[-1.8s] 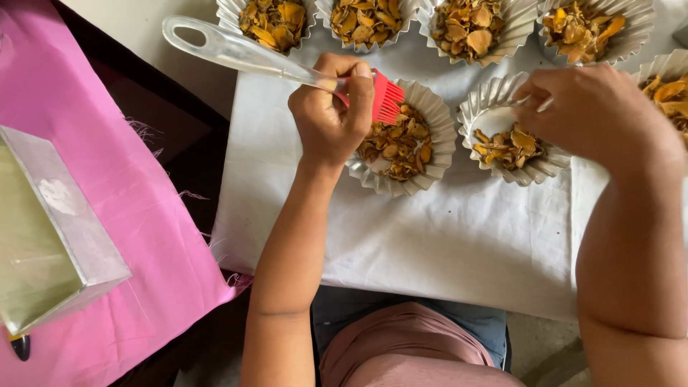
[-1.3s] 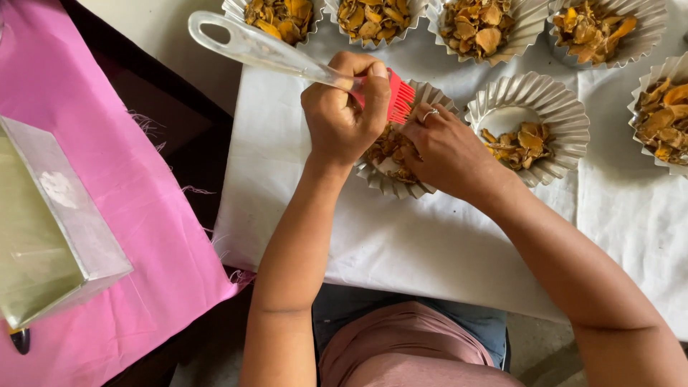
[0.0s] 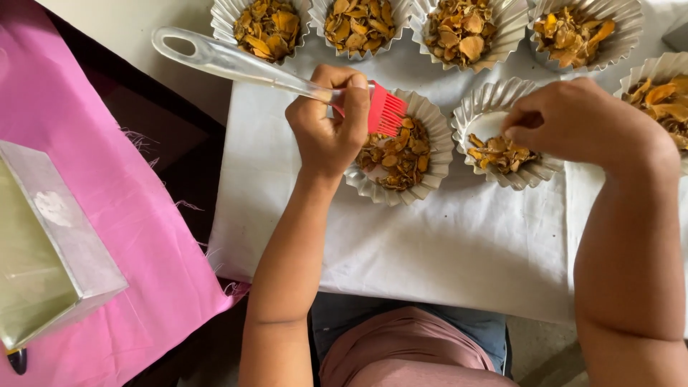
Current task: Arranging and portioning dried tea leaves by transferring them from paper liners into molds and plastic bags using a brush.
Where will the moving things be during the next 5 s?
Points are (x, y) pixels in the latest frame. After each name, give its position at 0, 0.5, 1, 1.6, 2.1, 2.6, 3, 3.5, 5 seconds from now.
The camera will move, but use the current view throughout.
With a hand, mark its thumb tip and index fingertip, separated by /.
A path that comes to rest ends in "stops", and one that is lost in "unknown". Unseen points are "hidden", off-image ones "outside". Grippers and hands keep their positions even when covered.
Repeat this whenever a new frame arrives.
red silicone brush with clear handle: (284, 80) (259, 82) (266, 83) (292, 86) (287, 83) (284, 96) (285, 108) (281, 80) (284, 91)
dried orange-brown tea slice: hidden hidden hidden hidden hidden (412, 140) (416, 94) hidden hidden
left hand: (357, 83)/(362, 91) (340, 79)/(347, 88) (347, 84)/(354, 91) (361, 83)/(370, 87) (356, 83)/(365, 88) (362, 89)/(371, 93) (368, 96)/(375, 102) (356, 81)/(362, 88) (365, 90)/(371, 101)
right hand: (507, 129)/(504, 128) (377, 175)/(386, 136) (403, 147)/(399, 140) (442, 127)/(442, 120) (418, 141)/(415, 130) (409, 133)/(409, 123) (419, 109)/(421, 105) (503, 123)/(517, 118) (418, 130)/(414, 117)

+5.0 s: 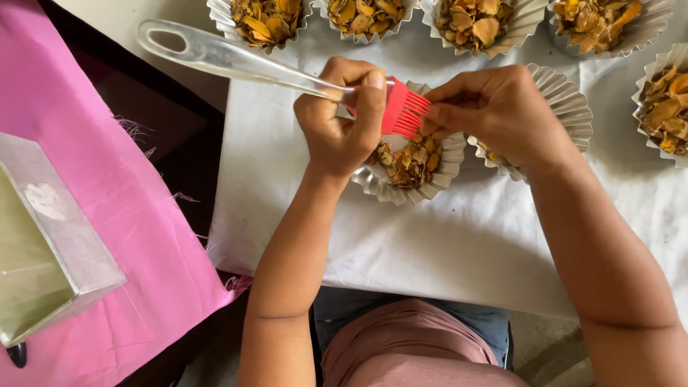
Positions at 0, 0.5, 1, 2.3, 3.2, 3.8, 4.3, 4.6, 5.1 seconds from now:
red silicone brush with clear handle: (288, 76) (287, 70) (295, 69) (307, 69) (284, 53) (293, 66) (282, 62) (308, 53) (285, 46)
large dried orange tea slice: hidden hidden hidden hidden hidden hidden (416, 136) (436, 111) (525, 122)
left hand: (375, 77)/(381, 88) (372, 73)/(380, 78) (375, 72)/(383, 81) (386, 81)/(390, 95) (372, 67)/(377, 80) (374, 69)/(380, 81) (369, 70)/(374, 80) (377, 70)/(382, 89) (369, 64)/(373, 80)
right hand: (429, 119)/(424, 106) (513, 111)/(515, 99) (406, 182)/(404, 147) (440, 126)/(429, 106) (532, 104)/(524, 104) (405, 168)/(400, 145) (426, 140)/(428, 124) (444, 116)/(449, 99) (526, 135)/(534, 115)

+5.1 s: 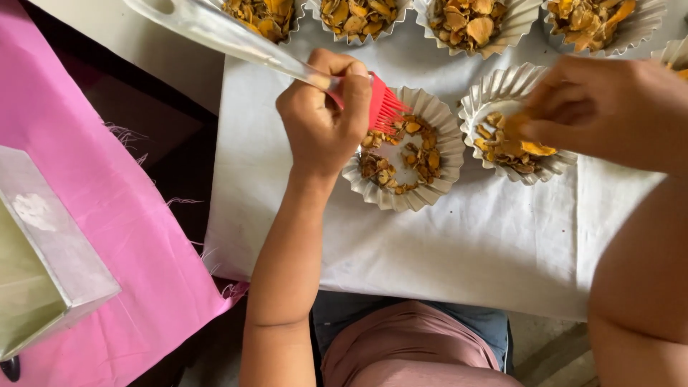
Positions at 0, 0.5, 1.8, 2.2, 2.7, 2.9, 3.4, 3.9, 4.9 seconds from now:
red silicone brush with clear handle: (271, 56) (271, 58) (265, 73) (278, 59) (275, 62) (285, 61) (285, 79) (278, 70) (275, 71)
pinch of dried tea slices: hidden hidden (430, 123) (525, 124) hidden hidden hidden hidden hidden
pinch of dried tea slices: hidden hidden hidden hidden hidden hidden (431, 125) (527, 127) hidden
left hand: (357, 72)/(361, 88) (356, 74)/(361, 86) (364, 80)/(369, 95) (360, 74)/(364, 87) (356, 76)/(364, 88) (362, 75)/(366, 89) (368, 85)/(372, 100) stops
right hand: (517, 139)/(525, 119) (475, 113)/(483, 86) (448, 136)/(446, 99) (518, 131)/(527, 103) (388, 186)/(379, 150) (400, 169)/(386, 154) (441, 129)/(426, 111) (527, 132)/(535, 116) (423, 143)/(417, 132)

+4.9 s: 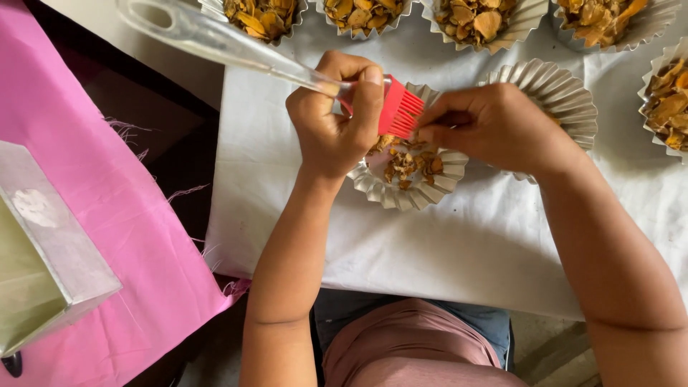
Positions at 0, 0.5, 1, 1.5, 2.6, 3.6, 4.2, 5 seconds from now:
red silicone brush with clear handle: (275, 63) (302, 58) (272, 50) (257, 57) (311, 54) (285, 54) (291, 57) (282, 63)
pinch of dried tea slices: (416, 138) (432, 119) hidden hidden hidden hidden hidden hidden
pinch of dried tea slices: hidden hidden hidden hidden hidden hidden (408, 170) (435, 120)
left hand: (372, 74)/(377, 89) (380, 80)/(383, 96) (361, 65)/(365, 82) (349, 65)/(357, 80) (379, 78)/(381, 95) (361, 67)/(364, 86) (360, 67)/(363, 86) (372, 77)/(376, 90)
right hand: (427, 138)/(420, 127) (435, 120)/(437, 110) (529, 118)/(540, 103) (390, 182)/(377, 139) (443, 127)/(426, 111) (406, 177)/(404, 133) (409, 187)/(404, 153) (437, 124)/(434, 115)

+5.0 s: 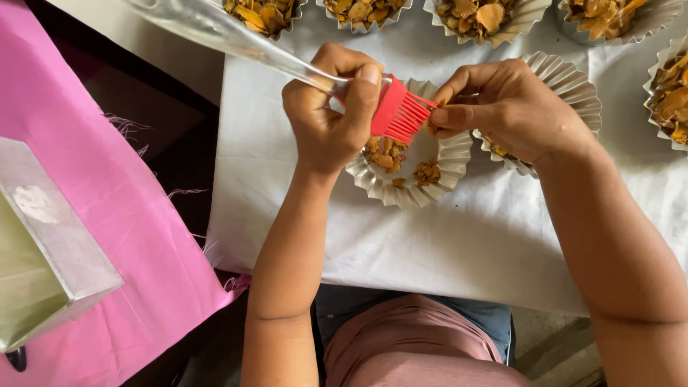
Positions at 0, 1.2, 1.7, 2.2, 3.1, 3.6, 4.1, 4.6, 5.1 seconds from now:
red silicone brush with clear handle: (279, 59) (249, 51) (286, 58) (267, 51) (254, 50) (256, 49) (262, 52) (276, 57) (283, 56)
pinch of dried tea slices: hidden (375, 151) (423, 118) (549, 101) hidden hidden hidden hidden hidden
pinch of dried tea slices: hidden hidden hidden hidden hidden hidden (390, 162) (422, 127) (414, 103)
left hand: (371, 72)/(375, 86) (339, 54)/(347, 70) (370, 74)/(377, 88) (359, 62)/(366, 76) (349, 59)/(358, 72) (347, 61)/(358, 74) (346, 59)/(356, 76) (364, 72)/(372, 89) (377, 81)/(380, 97)
right hand: (437, 120)/(434, 111) (385, 159)/(370, 141) (425, 133)/(412, 117) (558, 100)/(555, 74) (414, 139)/(407, 123) (381, 169)/(373, 149) (394, 164)/(385, 151) (424, 130)/(415, 126) (426, 110)/(419, 106)

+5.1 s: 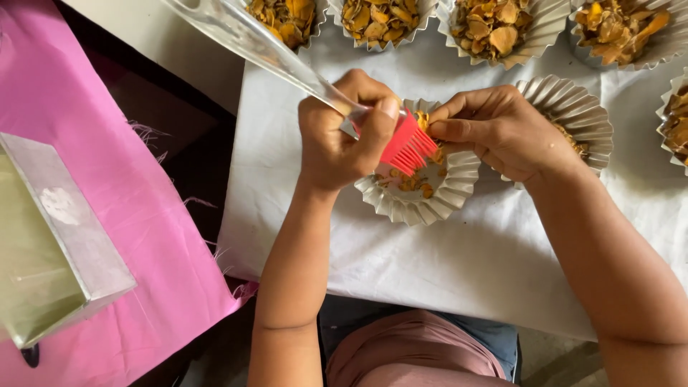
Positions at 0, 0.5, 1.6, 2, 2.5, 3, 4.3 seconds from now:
red silicone brush with clear handle: (301, 77) (317, 69) (306, 70) (302, 69) (300, 70) (303, 67) (273, 70)
pinch of dried tea slices: (425, 123) (553, 123) hidden hidden hidden hidden hidden
left hand: (390, 104)/(392, 118) (385, 97)/(388, 112) (369, 92)/(373, 108) (367, 91)/(373, 107) (366, 91)/(372, 107) (370, 91)/(376, 107) (361, 86)/(367, 98)
right hand: (437, 129)/(430, 125) (560, 120)/(557, 109) (445, 161)/(426, 146) (402, 178)/(390, 156) (402, 180)/(387, 157) (404, 178)/(409, 180) (553, 108)/(547, 114)

